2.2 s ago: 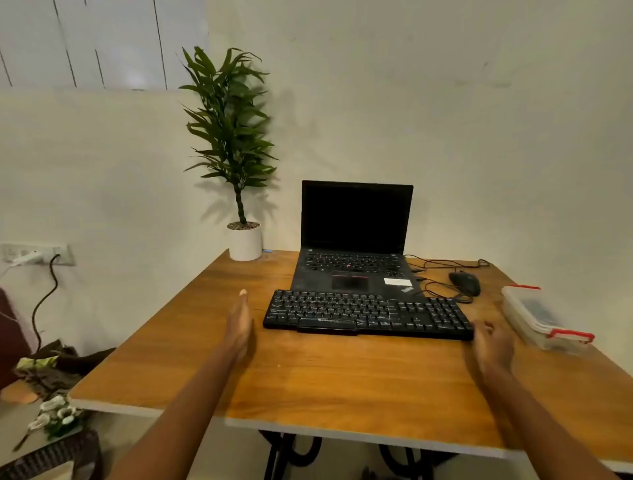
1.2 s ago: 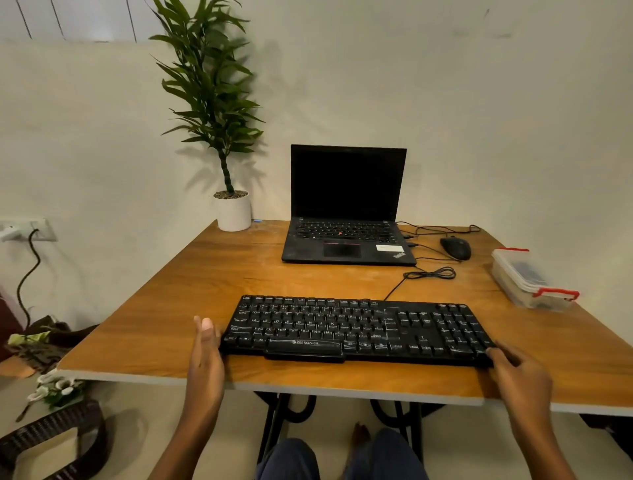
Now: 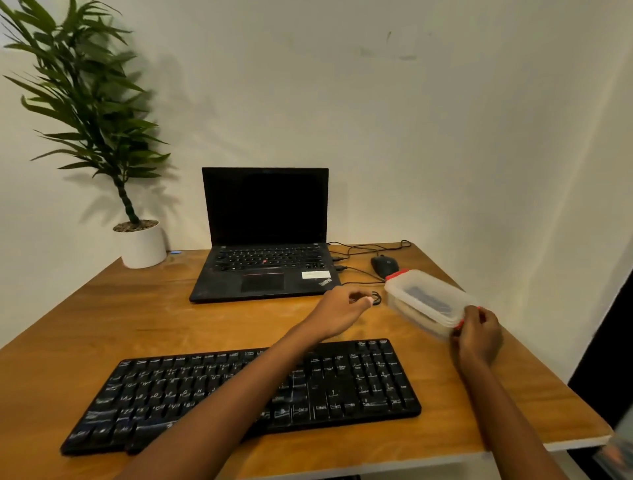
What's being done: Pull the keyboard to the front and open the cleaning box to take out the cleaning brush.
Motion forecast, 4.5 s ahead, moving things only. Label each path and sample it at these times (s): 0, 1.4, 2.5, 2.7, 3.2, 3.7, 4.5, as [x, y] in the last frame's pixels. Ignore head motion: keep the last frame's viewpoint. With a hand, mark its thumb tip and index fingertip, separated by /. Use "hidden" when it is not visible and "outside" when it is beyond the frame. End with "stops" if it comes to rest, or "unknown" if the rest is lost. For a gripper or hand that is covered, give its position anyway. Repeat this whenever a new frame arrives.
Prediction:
clear plastic box with red latches: [427, 312] [406, 323] [412, 323] [411, 323] [404, 317] [396, 315] [396, 315]
clear plastic lid: [430, 297] [408, 304] [457, 301] [457, 308] stops
black cleaning brush: hidden hidden [403, 313] [403, 313] [391, 289] [340, 339] [276, 391]
left hand: [372, 296]/[374, 292] [361, 284]/[367, 293] [393, 317]/[380, 281] [393, 320]/[372, 280] [385, 306]/[360, 266] [343, 330]/[330, 304] [278, 368]/[260, 334]
right hand: [470, 307]/[472, 308] [427, 339]/[429, 299] [489, 304]/[493, 310] [426, 288]/[421, 282] [393, 304]/[394, 273] [326, 357]/[341, 302] [262, 411]/[286, 365]

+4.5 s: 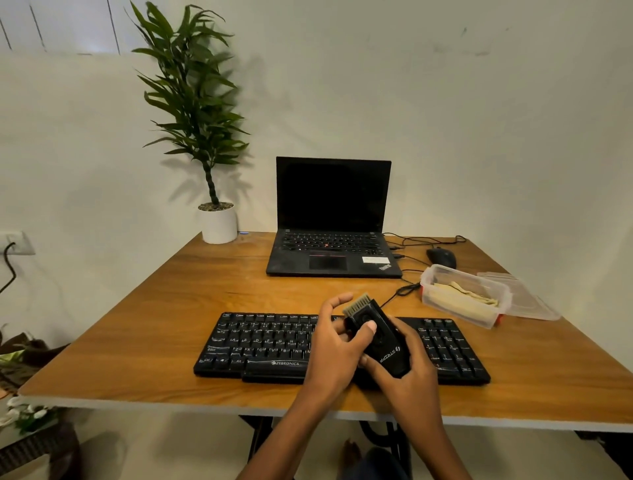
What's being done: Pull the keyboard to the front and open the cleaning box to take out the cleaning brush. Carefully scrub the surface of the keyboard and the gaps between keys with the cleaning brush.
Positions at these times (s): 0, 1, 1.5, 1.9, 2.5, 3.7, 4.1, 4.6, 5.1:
black cleaning brush: [379, 336] [510, 383] [550, 359] [499, 345] [507, 344] [488, 318] [480, 320] [480, 318] [485, 325]
left hand: [373, 322]/[357, 294] [422, 347]/[420, 337] [446, 381]/[430, 369] stops
right hand: [357, 356]/[384, 318] [507, 364]/[509, 365] [539, 336]/[554, 332] [476, 331]/[479, 320] [484, 325]/[490, 315] [470, 306]/[474, 298] [462, 307]/[466, 297] [465, 302]/[469, 293] [471, 303]/[473, 302]

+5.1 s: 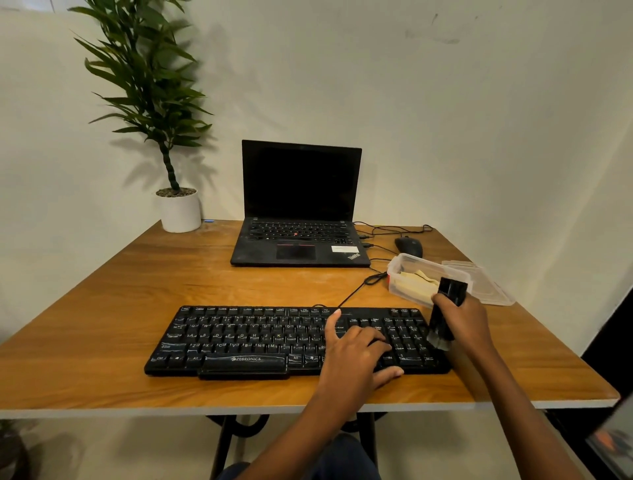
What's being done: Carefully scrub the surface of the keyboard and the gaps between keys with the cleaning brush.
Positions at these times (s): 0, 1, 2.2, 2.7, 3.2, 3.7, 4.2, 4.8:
black cleaning brush: [446, 313] [441, 295] [429, 284] [426, 287] [438, 295] [462, 338] [427, 278] [420, 278]
right hand: [434, 292]/[436, 290] [429, 285]/[437, 273] [414, 275]/[419, 268] [411, 277]/[417, 277] [425, 284]/[430, 276] [442, 322]/[446, 323] [411, 268]/[419, 266] [404, 271]/[413, 265]

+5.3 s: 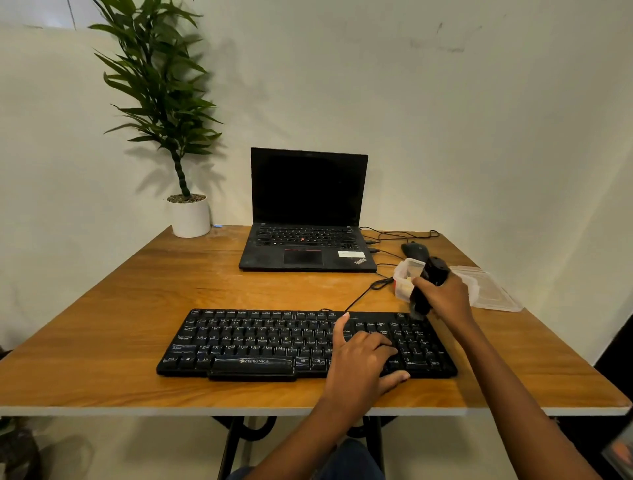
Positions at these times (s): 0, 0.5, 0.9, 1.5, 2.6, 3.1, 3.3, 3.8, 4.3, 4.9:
black cleaning brush: [427, 288] [414, 294] [411, 282] [428, 289] [413, 296] [431, 294] [439, 300] [442, 299] [472, 346] [441, 302]
right hand: [413, 279]/[419, 275] [397, 287]/[404, 281] [396, 276]/[404, 274] [410, 286]/[417, 275] [399, 290]/[407, 276] [414, 290]/[423, 274] [425, 294]/[434, 284] [425, 290]/[438, 283] [454, 332]/[457, 329] [427, 292]/[436, 282]

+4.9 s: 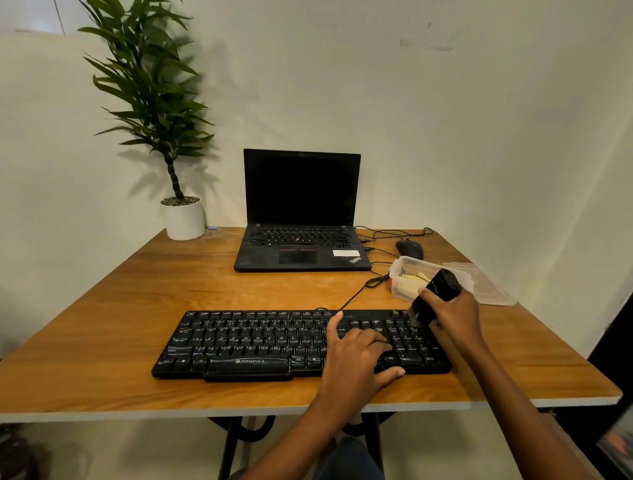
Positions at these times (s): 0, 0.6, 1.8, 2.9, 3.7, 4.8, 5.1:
black cleaning brush: [434, 298] [426, 304] [425, 300] [432, 312] [437, 326] [428, 305] [447, 325]
right hand: [421, 289]/[429, 278] [411, 292]/[414, 281] [406, 291]/[412, 277] [413, 306]/[418, 292] [415, 315]/[418, 299] [408, 297]/[414, 292] [425, 312]/[433, 307]

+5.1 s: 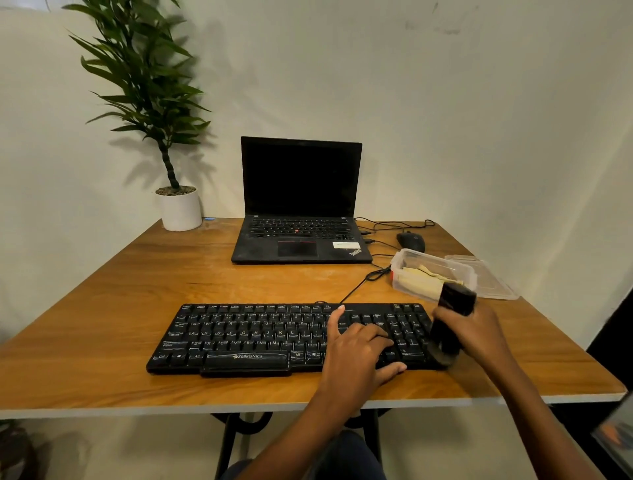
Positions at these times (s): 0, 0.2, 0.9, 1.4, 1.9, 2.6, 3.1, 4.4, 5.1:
black cleaning brush: [450, 322] [424, 281] [439, 282] [482, 345] [418, 286] [420, 289] [414, 292] [416, 288] [429, 303]
right hand: [428, 308]/[436, 303] [405, 277]/[416, 262] [418, 282]/[431, 267] [459, 335]/[471, 326] [397, 281]/[405, 274] [405, 279]/[411, 275] [397, 286]/[404, 286] [398, 278]/[408, 275] [411, 296]/[417, 293]

